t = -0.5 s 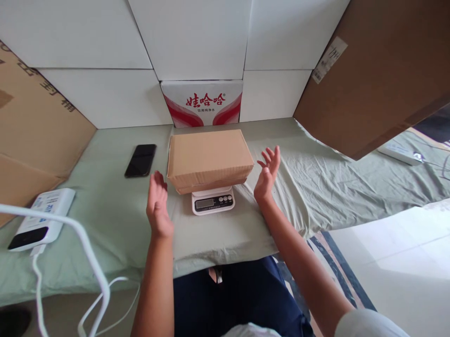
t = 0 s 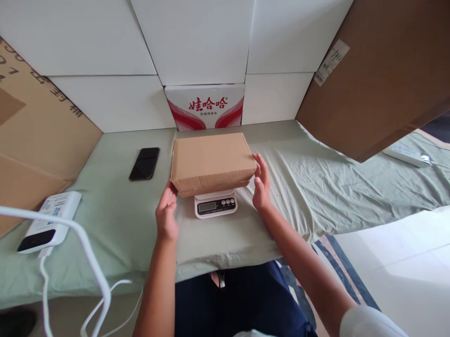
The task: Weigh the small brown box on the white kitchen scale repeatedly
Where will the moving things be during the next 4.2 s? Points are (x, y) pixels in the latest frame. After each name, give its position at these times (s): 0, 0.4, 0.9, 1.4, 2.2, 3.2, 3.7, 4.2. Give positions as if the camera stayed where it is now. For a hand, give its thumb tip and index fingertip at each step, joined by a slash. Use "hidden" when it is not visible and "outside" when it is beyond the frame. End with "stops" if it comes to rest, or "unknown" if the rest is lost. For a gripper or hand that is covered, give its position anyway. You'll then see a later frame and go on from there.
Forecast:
small brown cardboard box: (212, 164) (208, 134) (209, 142) (208, 142) (209, 163) (209, 164) (209, 130) (206, 142)
left hand: (176, 202)/(171, 180) (182, 169)/(176, 149) (174, 162)/(164, 147) (185, 164)/(187, 153) (185, 201)/(175, 180) (180, 199)/(171, 179) (183, 163)/(180, 148) (177, 160)/(170, 148)
right hand: (255, 178)/(256, 155) (241, 152)/(247, 129) (244, 143)/(252, 128) (233, 149)/(237, 133) (243, 184)/(248, 159) (247, 180)/(251, 157) (242, 148)/(246, 126) (242, 144)/(248, 130)

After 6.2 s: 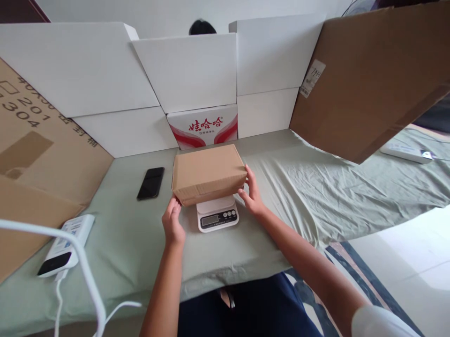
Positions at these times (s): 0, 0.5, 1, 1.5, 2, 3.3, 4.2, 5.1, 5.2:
small brown cardboard box: (209, 174) (209, 175) (209, 178) (209, 178) (209, 177) (209, 178) (204, 150) (209, 157) (209, 156)
left hand: (175, 204)/(175, 191) (175, 207)/(176, 195) (175, 211)/(175, 197) (170, 210)/(167, 194) (174, 210)/(176, 198) (173, 211)/(175, 196) (176, 168)/(182, 163) (173, 168)/(176, 163) (173, 168)/(176, 163)
right hand: (239, 191)/(244, 165) (242, 191)/(243, 168) (243, 192)/(243, 170) (252, 182)/(255, 162) (246, 186)/(243, 166) (247, 185)/(244, 165) (230, 155)/(234, 138) (232, 159)/(235, 145) (231, 158)/(234, 145)

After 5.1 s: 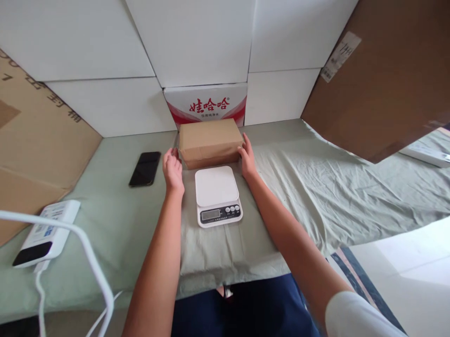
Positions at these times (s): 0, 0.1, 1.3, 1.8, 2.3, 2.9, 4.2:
small brown cardboard box: (211, 143) (211, 142) (211, 143) (211, 143) (211, 143) (211, 141) (211, 171)
left hand: (169, 154)/(173, 147) (170, 154)/(173, 147) (172, 154)/(179, 151) (174, 154)/(182, 151) (176, 153)/(184, 151) (180, 155)/(184, 154) (173, 206)/(172, 190)
right hand: (237, 147)/(241, 131) (237, 147)/(240, 131) (232, 150)/(237, 133) (232, 150)/(236, 133) (232, 151)/(236, 133) (231, 150)/(239, 130) (257, 184)/(265, 159)

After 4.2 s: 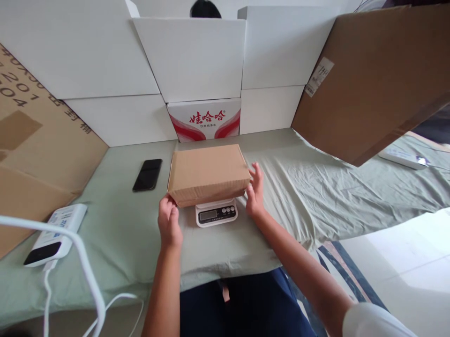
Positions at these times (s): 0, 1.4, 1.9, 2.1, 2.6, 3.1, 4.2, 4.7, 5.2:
small brown cardboard box: (209, 174) (209, 174) (208, 150) (207, 153) (209, 152) (207, 152) (210, 152) (210, 174) (211, 175)
left hand: (175, 205)/(173, 192) (174, 205)/(175, 191) (177, 163)/(184, 158) (180, 165)/(187, 161) (174, 164)/(180, 156) (174, 163)/(183, 156) unknown
right hand: (250, 186)/(256, 164) (246, 184)/(247, 162) (235, 152)/(237, 138) (232, 154)/(235, 143) (231, 157)/(237, 142) (231, 156)/(237, 142) (236, 169)/(243, 149) (244, 190)/(246, 167) (249, 185)/(250, 166)

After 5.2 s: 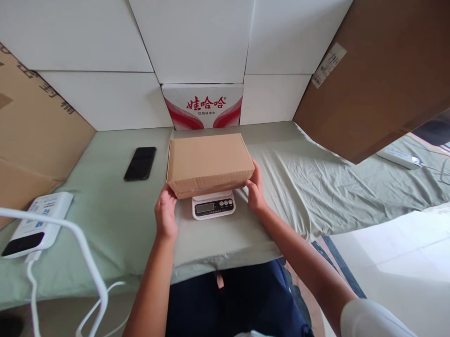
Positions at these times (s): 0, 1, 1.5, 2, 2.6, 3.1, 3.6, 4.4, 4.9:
small brown cardboard box: (210, 166) (210, 164) (205, 137) (207, 140) (207, 141) (207, 141) (206, 133) (211, 166) (210, 167)
left hand: (159, 198)/(172, 180) (165, 198)/(171, 182) (172, 150)/(178, 149) (162, 150)/(170, 147) (172, 149)/(180, 147) (171, 150)/(180, 147) unknown
right hand: (249, 178)/(251, 158) (243, 184)/(251, 157) (228, 146)/(235, 128) (231, 147)/(240, 131) (228, 149)/(232, 134) (229, 150)/(237, 133) (230, 152)/(241, 130) (240, 186)/(249, 160) (247, 183)/(255, 158)

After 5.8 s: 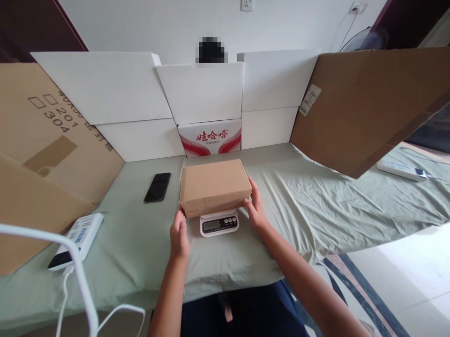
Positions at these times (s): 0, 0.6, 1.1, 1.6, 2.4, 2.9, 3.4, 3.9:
small brown cardboard box: (214, 187) (215, 187) (215, 187) (211, 163) stops
left hand: (182, 220)/(184, 203) (182, 219)/(185, 203) (183, 219)/(187, 204) (178, 173)/(186, 171) (154, 179)/(168, 171) (176, 175)/(187, 173) stops
right hand: (244, 199)/(248, 179) (244, 198)/(246, 179) (245, 198)/(248, 178) (230, 169)/(236, 153) (235, 169)/(242, 157) (231, 171)/(237, 158) stops

